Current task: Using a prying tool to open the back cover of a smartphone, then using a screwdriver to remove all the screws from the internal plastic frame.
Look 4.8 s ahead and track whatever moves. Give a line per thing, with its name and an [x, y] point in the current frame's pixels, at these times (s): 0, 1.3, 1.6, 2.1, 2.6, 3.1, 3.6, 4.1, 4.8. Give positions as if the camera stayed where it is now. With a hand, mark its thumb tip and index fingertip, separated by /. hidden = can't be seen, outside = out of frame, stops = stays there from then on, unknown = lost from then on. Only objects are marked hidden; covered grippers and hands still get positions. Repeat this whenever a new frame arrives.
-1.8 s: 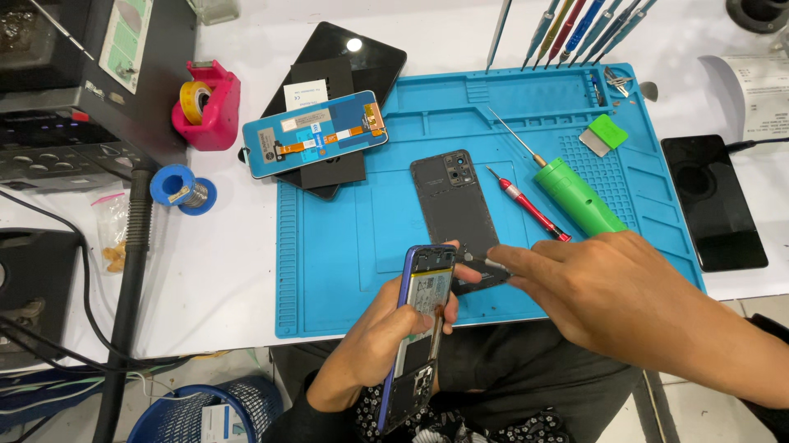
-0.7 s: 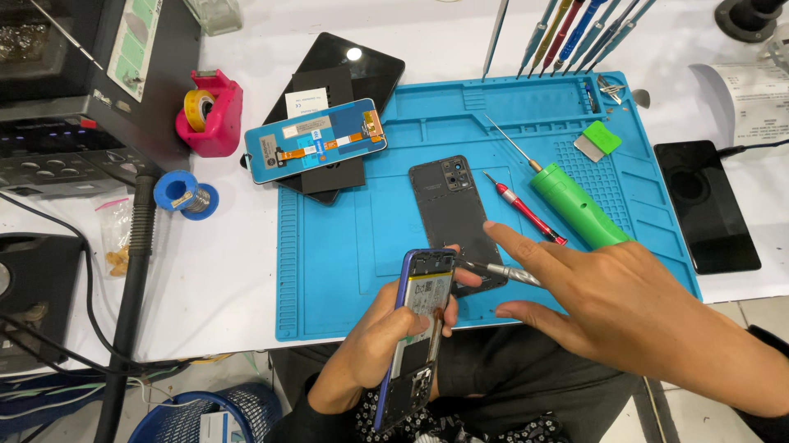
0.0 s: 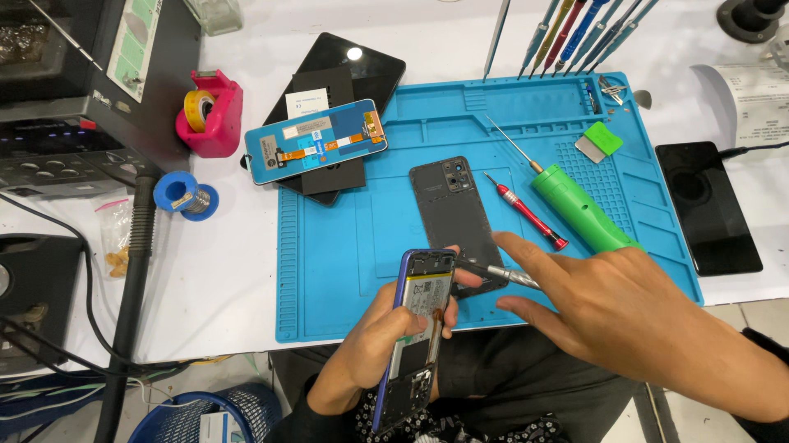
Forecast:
silver precision screwdriver: [523, 279] [512, 285] [501, 285] [514, 286] [512, 286] [514, 286] [527, 281] [520, 280] [482, 296]
right hand: [506, 308]/[501, 240] [522, 301]/[519, 278] [521, 309]/[511, 277] [517, 304]/[548, 299] [502, 323]/[498, 250] [517, 301]/[542, 293] [531, 295]/[545, 285] [533, 300]/[531, 279] [500, 315]/[483, 288]

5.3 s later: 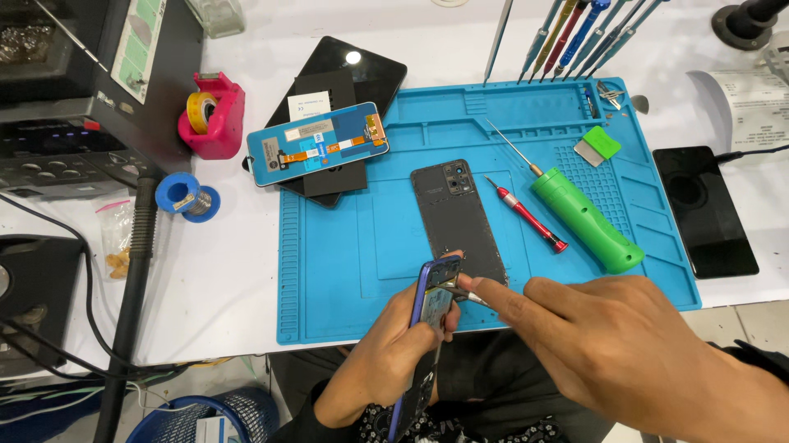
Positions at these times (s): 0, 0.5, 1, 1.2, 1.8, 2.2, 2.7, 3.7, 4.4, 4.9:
purple-framed smartphone: [424, 347] [420, 348] [422, 349] [423, 349] [417, 341] [421, 341] [424, 330] [413, 257] [471, 260] [480, 269]
silver precision screwdriver: [476, 297] [498, 305] [514, 310] [497, 304] [508, 281] [604, 251] [615, 202] [621, 223] stops
left hand: [436, 331]/[454, 326] [435, 327]/[479, 296] [435, 333]/[479, 298] [433, 329]/[479, 295] [429, 330]/[469, 259] [431, 329]/[485, 268] [419, 281]/[461, 266] [374, 218]/[360, 171] [456, 282]/[405, 235] [422, 255]/[421, 241]
right hand: [520, 315]/[471, 286] [513, 329]/[498, 285] [512, 326]/[506, 289] [506, 329]/[494, 282] [518, 300]/[532, 284] [606, 264]/[600, 237] [621, 214]/[623, 208] [460, 329]/[467, 308] [539, 263]/[543, 254] [509, 291]/[518, 280]

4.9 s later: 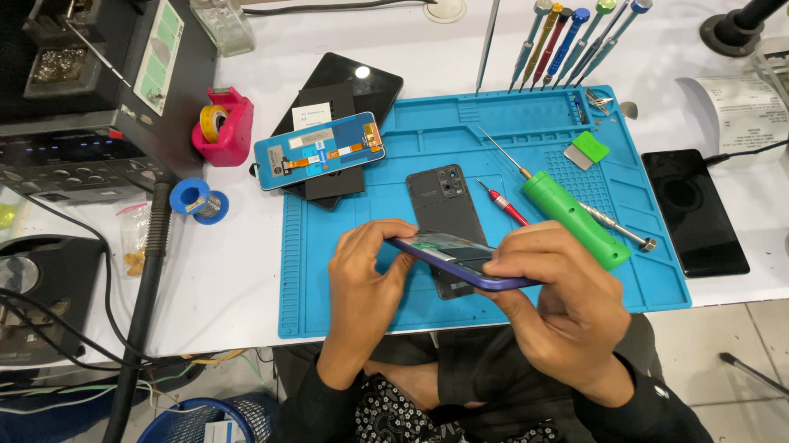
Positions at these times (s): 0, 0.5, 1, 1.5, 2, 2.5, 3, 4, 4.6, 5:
purple-framed smartphone: [462, 260] [417, 261] [391, 246] [390, 252] [386, 248] [386, 251] [388, 248] [388, 247] [389, 248] [393, 253]
metal SIM ejector pin: hidden hidden hidden hidden [590, 102] [593, 103] [456, 275] [417, 266] [408, 272] [450, 275]
left hand: [412, 250]/[411, 236] [388, 261]/[403, 252] [361, 245]/[379, 236] [376, 250]/[377, 244] [362, 254]/[374, 237] [370, 255]/[378, 239] [360, 260]/[377, 234] [358, 260]/[373, 237] [361, 256]/[375, 239] [369, 259]/[379, 242]
right hand: [484, 276]/[492, 266] [472, 325]/[471, 261] [590, 114]/[577, 93] [592, 115]/[580, 107] [589, 92]/[600, 89] [601, 104]/[606, 100] [464, 282]/[471, 269] [434, 271]/[448, 266] [428, 279]/[426, 277] [473, 291]/[469, 284]

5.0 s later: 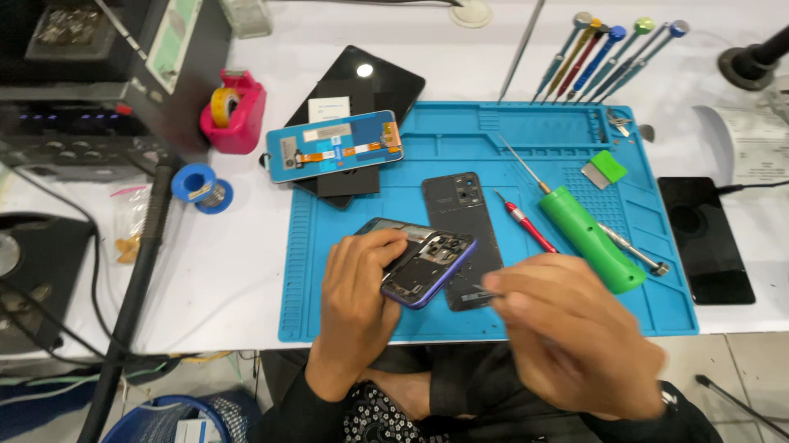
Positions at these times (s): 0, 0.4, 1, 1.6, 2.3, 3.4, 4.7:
purple-framed smartphone: [415, 261] [404, 267] [397, 260] [500, 276] [531, 290] [532, 287] [530, 303]
metal SIM ejector pin: [485, 290] [644, 136] hidden hidden hidden hidden hidden
left hand: [390, 265]/[402, 248] [396, 265]/[391, 249] [378, 259]/[389, 249] [509, 288]/[485, 253] [454, 243]/[468, 242] [453, 230]/[465, 235] [531, 319]/[539, 229]
right hand: [504, 309]/[510, 302] [654, 147]/[647, 144] [618, 174]/[617, 158] [511, 305]/[480, 285] [532, 307]/[509, 304] [539, 294]/[515, 295] [535, 330]/[520, 323]

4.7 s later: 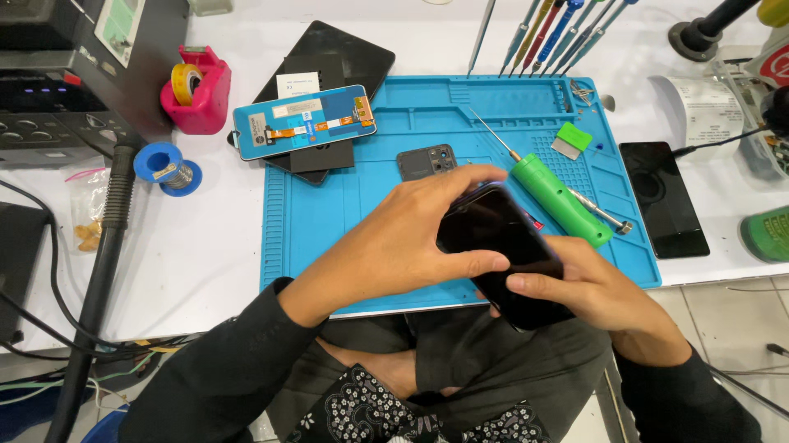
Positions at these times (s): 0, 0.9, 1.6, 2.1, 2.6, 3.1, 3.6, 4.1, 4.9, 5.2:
purple-framed smartphone: [503, 255] [494, 119] [474, 131] [479, 128] [473, 128] [471, 138] [461, 145] [452, 153] [458, 143] [459, 149]
left hand: [503, 262]/[508, 180] [476, 167]/[482, 124] [456, 167]/[454, 142] [443, 178]/[451, 150] [445, 175]/[449, 151] [454, 171]/[462, 149] [450, 160]/[449, 153] [431, 141]/[432, 115] [410, 164]/[428, 160] [403, 179]/[414, 181]
right hand: [509, 283]/[496, 280] [489, 87]/[479, 62] [458, 113]/[481, 99] [456, 114]/[487, 100] [458, 113]/[481, 102] [473, 112]/[448, 93] [471, 110]/[443, 98] [455, 132]/[442, 120] [419, 197]/[455, 111] [417, 203]/[464, 120]

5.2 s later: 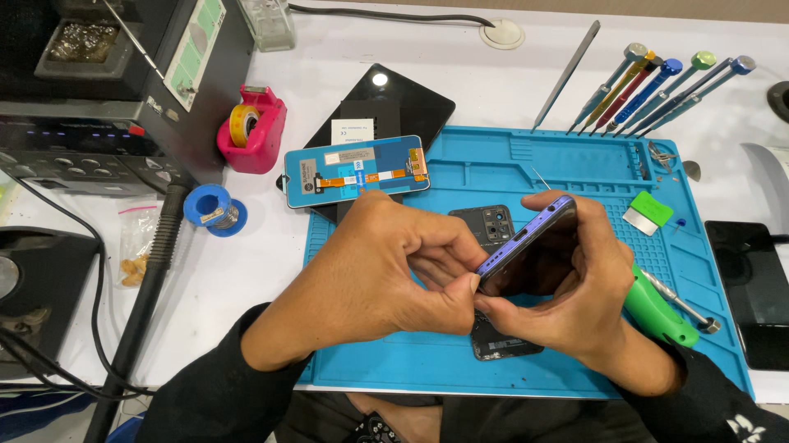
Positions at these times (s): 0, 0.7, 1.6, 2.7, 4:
purple-framed smartphone: [534, 252] [503, 239] [431, 220] [486, 262] [465, 294]
left hand: [469, 292]/[482, 297] [501, 212]/[490, 197] [410, 140]/[427, 131] [505, 229]/[489, 223] [506, 269]/[491, 265]
right hand: [473, 295]/[537, 206] [500, 270]/[543, 171] [481, 295]/[467, 245] [565, 249]/[532, 231] [779, 185]/[755, 181]

